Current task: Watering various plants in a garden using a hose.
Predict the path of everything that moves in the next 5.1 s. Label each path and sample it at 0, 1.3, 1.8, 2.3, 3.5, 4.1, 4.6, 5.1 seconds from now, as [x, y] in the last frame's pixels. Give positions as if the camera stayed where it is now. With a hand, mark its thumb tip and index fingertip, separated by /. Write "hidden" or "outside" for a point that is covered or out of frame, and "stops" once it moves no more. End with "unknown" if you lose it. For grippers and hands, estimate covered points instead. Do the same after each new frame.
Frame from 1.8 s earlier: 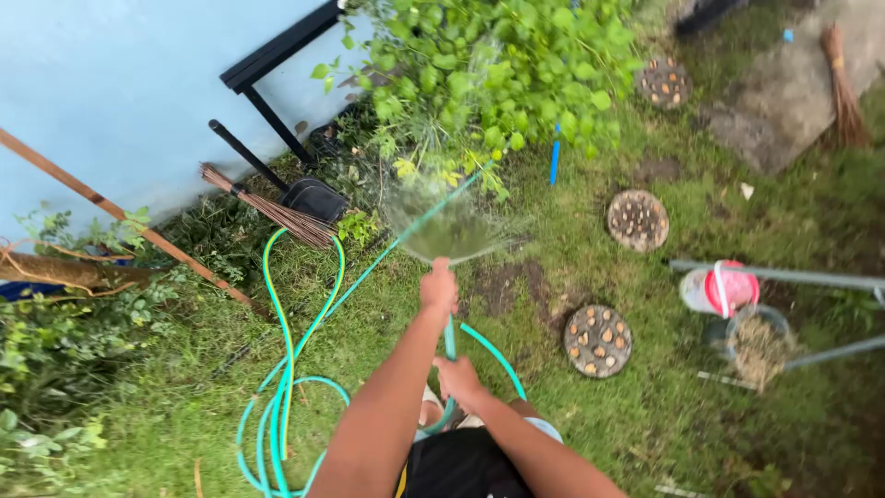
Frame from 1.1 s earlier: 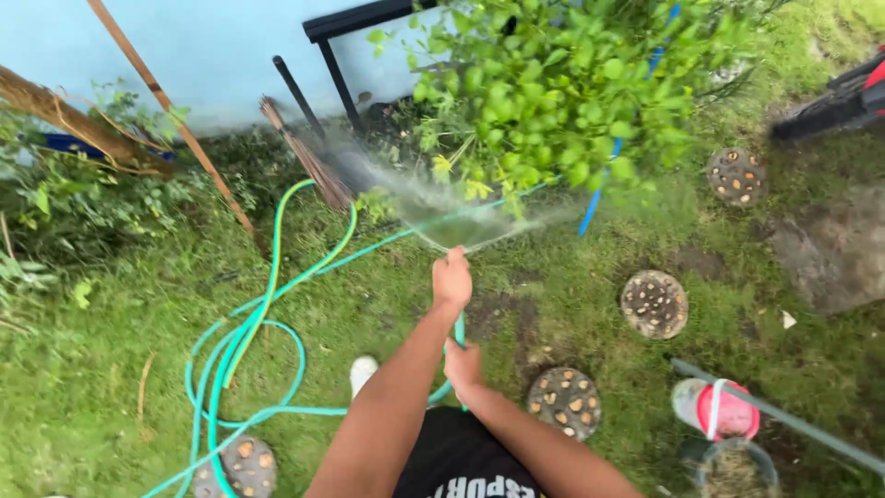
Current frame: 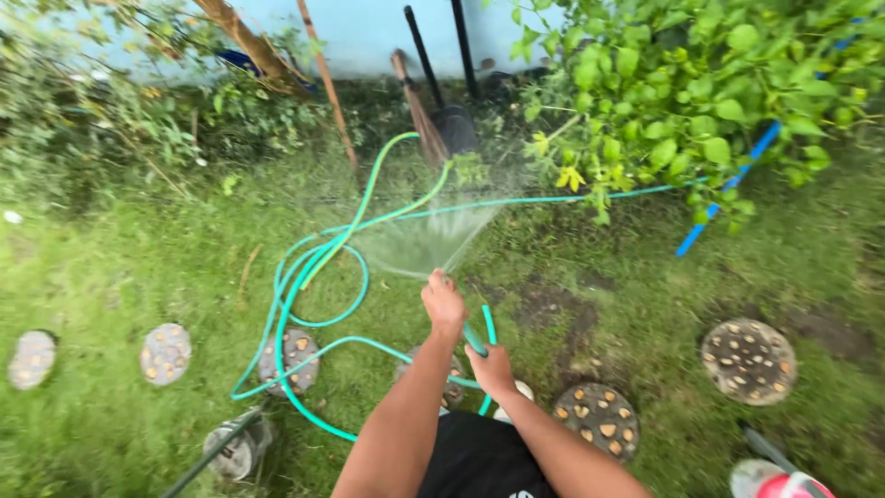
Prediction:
green garden hose: [473, 339] [358, 295] [282, 318] [284, 328] [124, 367] [63, 358] [75, 374] [48, 390]
left hand: [435, 269]/[451, 292] [285, 260]/[302, 269] [181, 336]/[208, 328] [192, 342]/[220, 334] outside/[23, 377] outside outside outside
right hand: [467, 345]/[478, 363] [364, 305]/[384, 312] [300, 329]/[321, 322] [302, 340]/[321, 332] [155, 375]/[178, 368] [101, 366]/[127, 358] [123, 380]/[144, 376] [80, 400]/[108, 393]

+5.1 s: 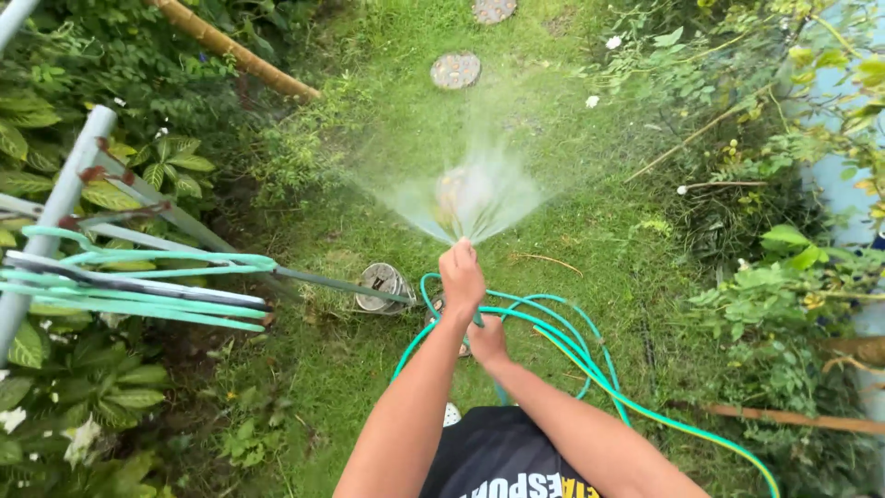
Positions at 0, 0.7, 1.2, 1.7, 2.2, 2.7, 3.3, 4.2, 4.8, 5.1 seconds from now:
green garden hose: [478, 320] [486, 323] [514, 358] [564, 426] [575, 450] [576, 456] [578, 465] stops
left hand: [462, 240]/[469, 264] [477, 233]/[488, 252] [509, 271]/[515, 295] [564, 342]/[569, 369] [570, 371]/[575, 397] [573, 375]/[579, 402] [575, 383]/[582, 411] [571, 385]/[580, 415] [569, 385]/[579, 414] [569, 386]/[578, 408]
right hand: [465, 314]/[469, 331] [468, 315]/[477, 327] [505, 344]/[504, 366] [542, 401]/[544, 424] [548, 420]/[551, 444] [550, 428]/[552, 449] [550, 437]/[554, 457] [545, 442]/[551, 464] stops

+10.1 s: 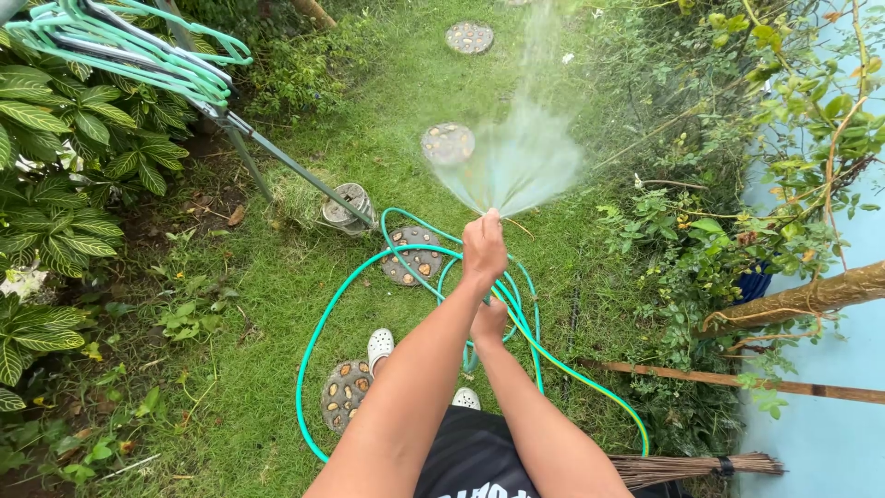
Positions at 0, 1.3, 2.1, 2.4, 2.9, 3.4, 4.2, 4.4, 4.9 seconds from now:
green garden hose: [487, 297] [476, 315] [478, 326] [475, 327] [477, 325] [476, 323] [476, 329] stops
left hand: [491, 210]/[497, 237] [487, 185]/[493, 211] [489, 188]/[497, 211] [484, 192]/[490, 216] [482, 196]/[489, 219] [482, 196]/[489, 220] [484, 200]/[491, 225] stops
right hand: [466, 289]/[471, 308] [459, 259]/[460, 262] [467, 261]/[468, 272] [461, 265]/[463, 275] stops

